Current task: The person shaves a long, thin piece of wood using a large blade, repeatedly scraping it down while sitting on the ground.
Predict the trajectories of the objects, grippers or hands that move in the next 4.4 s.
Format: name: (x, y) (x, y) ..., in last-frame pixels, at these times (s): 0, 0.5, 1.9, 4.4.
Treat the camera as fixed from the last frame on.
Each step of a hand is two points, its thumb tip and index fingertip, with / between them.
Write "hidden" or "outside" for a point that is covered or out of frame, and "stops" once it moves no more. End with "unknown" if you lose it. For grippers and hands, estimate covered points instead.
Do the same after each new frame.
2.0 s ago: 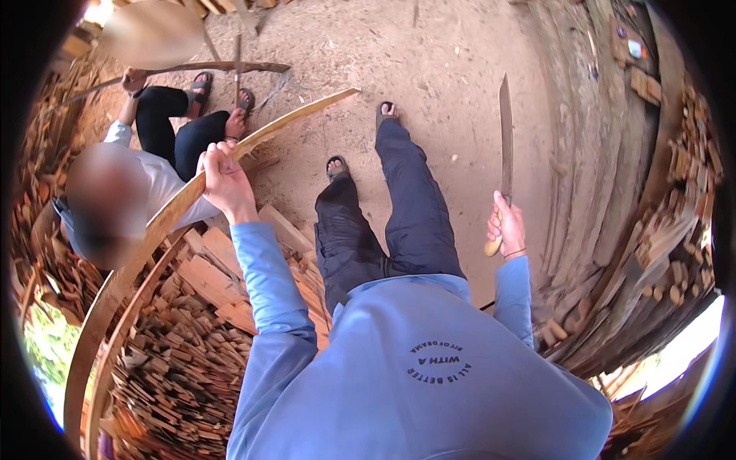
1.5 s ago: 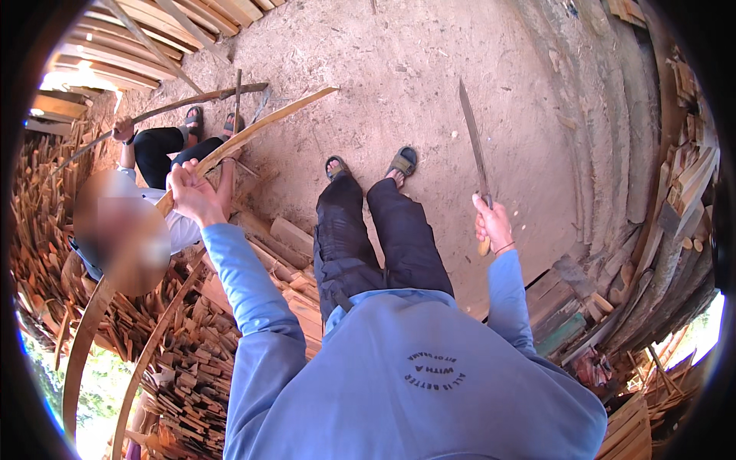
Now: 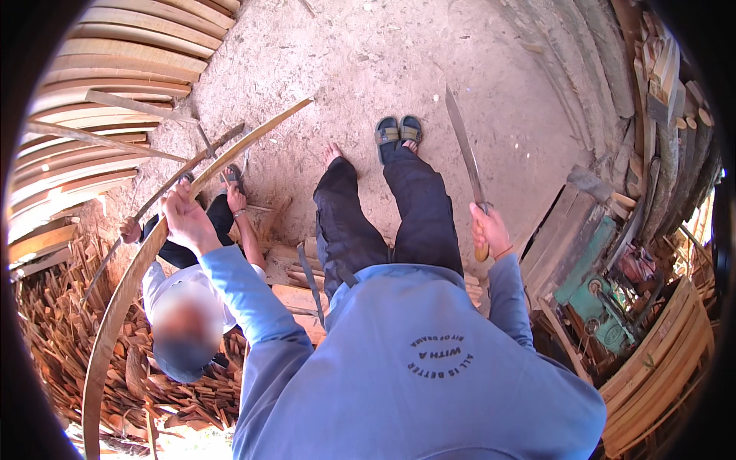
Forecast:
long curved wooden strip: (161, 232) (155, 227) (245, 173) hidden
machete with wooden handle: (473, 172) (491, 170) (373, 5) (435, 33)
left hand: (172, 194)/(175, 215) (170, 188)/(173, 208) (205, 234)/(204, 215) unknown
right hand: (473, 205)/(481, 222) (486, 206)/(491, 224) (376, 19)/(393, 22) (432, 42)/(432, 44)

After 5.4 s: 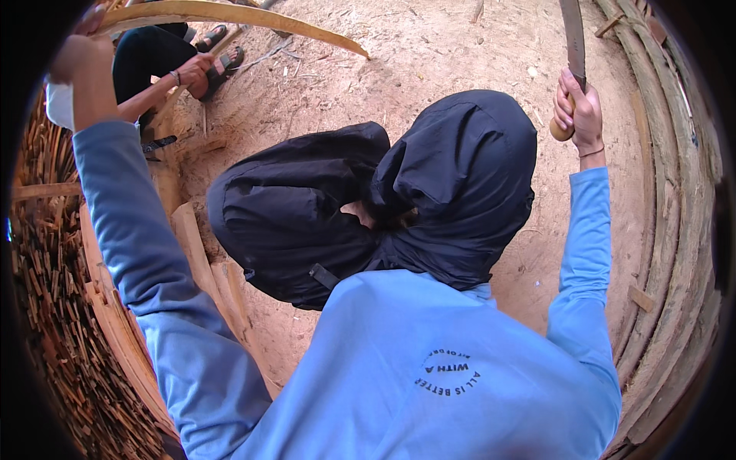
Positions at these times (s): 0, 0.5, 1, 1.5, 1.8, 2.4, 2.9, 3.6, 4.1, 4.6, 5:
long curved wooden strip: hidden hidden (175, 40) (149, 112) (153, 124) (159, 117) (162, 119) (168, 120) (161, 127) (159, 125) (162, 119)
machete with wooden handle: (575, 46) outside (408, 24) (372, 70) (323, 101) (339, 88) (302, 93) (333, 84) (332, 90) (334, 91) (350, 78)
right hand: (566, 70)/(565, 90) outside/(501, 15) (420, 35)/(424, 65) (395, 88)/(407, 123) (369, 123)/(395, 142) (368, 107)/(388, 128) (342, 114)/(370, 131) (362, 108)/(386, 126) (363, 113)/(386, 131) (371, 106)/(390, 127) (373, 96)/(389, 119)

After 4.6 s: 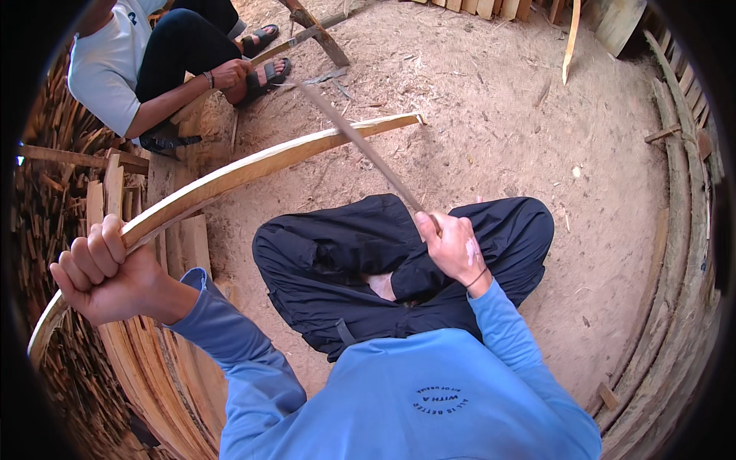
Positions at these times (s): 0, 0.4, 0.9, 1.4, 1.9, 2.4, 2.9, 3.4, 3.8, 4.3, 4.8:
long curved wooden strip: (190, 198) (194, 195) (179, 209) (161, 214) (204, 185) (99, 250) (74, 291) (68, 276) (81, 273) (76, 279) (74, 274)
machete with wooden handle: (389, 175) (408, 161) (386, 170) (399, 170) (391, 173) (414, 162) (379, 157) (412, 150) (393, 149) (389, 151) (397, 154)
left hand: (56, 264)/(89, 289) (54, 269)/(89, 290) (66, 261)/(99, 285) (52, 267)/(91, 290) (64, 255)/(93, 275) (61, 254)/(100, 277) (60, 262)/(104, 282) (60, 242)/(99, 264) (71, 231)/(106, 257) (71, 238)/(107, 261) (65, 238)/(102, 262)
right hand: (423, 210)/(433, 229) (427, 194)/(434, 216) (409, 203)/(424, 223) (433, 206)/(442, 226) (414, 213)/(427, 233) (435, 196)/(439, 221) (424, 208)/(435, 229) (438, 181)/(444, 207) (421, 186)/(432, 205) (425, 195)/(437, 213) (431, 196)/(440, 217)

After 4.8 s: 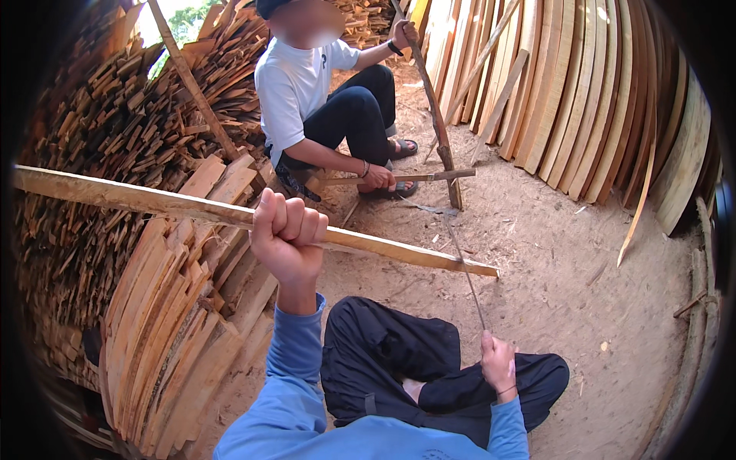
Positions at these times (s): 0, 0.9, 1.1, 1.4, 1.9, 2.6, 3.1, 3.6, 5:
long curved wooden strip: (244, 217) (246, 217) (246, 216) (241, 209) (193, 207) (192, 200) (235, 201) (235, 207) (235, 216)
machete with wooden handle: (474, 293) (488, 295) (489, 295) (481, 284) (487, 290) (482, 292) (495, 293) (493, 292) (474, 285)
right hand: (486, 331)/(484, 350) (492, 317)/(490, 336) (492, 316)/(488, 336) (487, 309)/(485, 327) (497, 308)/(497, 335) (498, 317)/(495, 341) (494, 313)/(489, 334) (494, 313)/(486, 335) (484, 315)/(485, 331)

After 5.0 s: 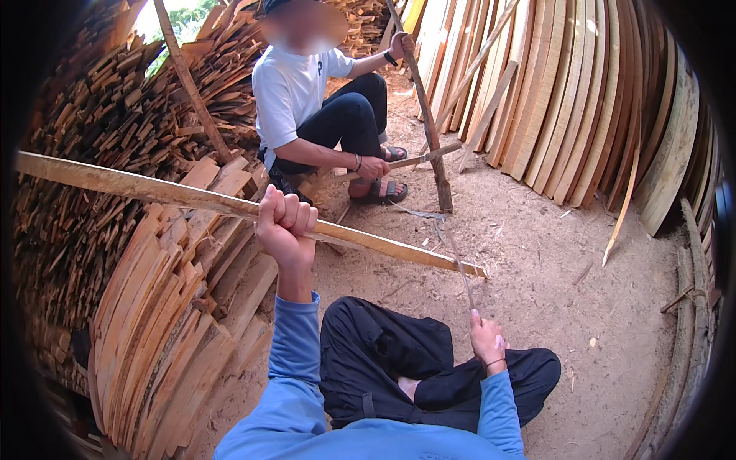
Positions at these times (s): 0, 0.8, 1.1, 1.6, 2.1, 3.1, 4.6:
long curved wooden strip: (244, 208) (355, 232) (343, 224) (286, 218) (356, 239) (360, 245) (349, 244)
machete with wooden handle: (467, 284) (484, 298) (486, 298) (490, 304) (460, 294) (466, 301) (452, 298)
left hand: (268, 188)/(276, 223) (274, 178)/(274, 216) (272, 173)/(272, 213) (265, 186)/(272, 225) (263, 188)/(260, 226) (262, 190)/(256, 228) (254, 192)/(251, 228)
right hand: (477, 312)/(478, 328) (487, 323)/(480, 341) (485, 320)/(478, 340) (499, 321)/(487, 343) (466, 326)/(465, 345) (473, 325)/(470, 343) (459, 329)/(461, 346)

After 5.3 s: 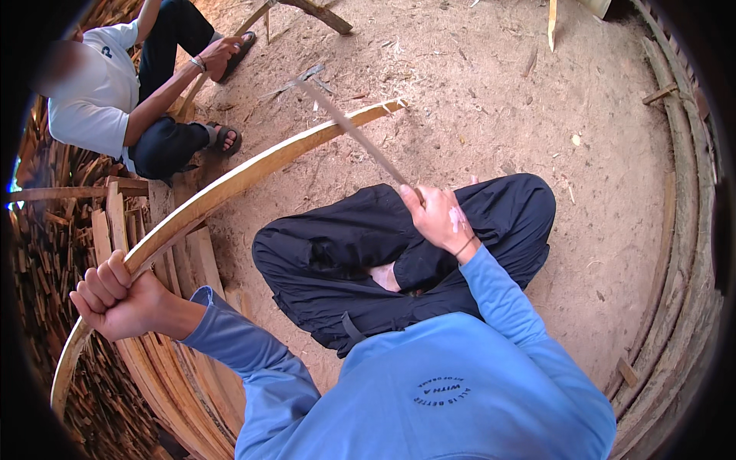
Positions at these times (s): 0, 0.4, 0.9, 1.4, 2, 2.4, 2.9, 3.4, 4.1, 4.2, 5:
long curved wooden strip: (193, 210) (192, 207) (193, 210) (195, 222) (202, 223) (200, 214) (197, 204) (189, 209) (198, 225) (200, 224) (203, 213)
machete with wooden handle: (379, 158) (377, 149) (389, 144) (356, 175) (380, 153) (396, 138) (388, 145) (376, 142) (402, 128) (397, 138) (436, 112)
left hand: (75, 292)/(103, 310) (79, 286)/(105, 303) (83, 294)/(110, 304) (87, 324)/(115, 320) (91, 349)/(117, 338) (85, 325)/(113, 325) (81, 278)/(107, 297) (83, 272)/(108, 295) (97, 286)/(122, 307) (98, 289)/(123, 309) (95, 277)/(119, 299)
right hand: (406, 183)/(419, 201) (401, 175)/(416, 194) (408, 175)/(424, 192) (385, 206)/(409, 219) (412, 187)/(427, 207) (415, 173)/(426, 195) (409, 169)/(425, 187) (406, 162)/(426, 177) (434, 149)/(452, 163) (430, 154)/(449, 168) (452, 134)/(465, 152)

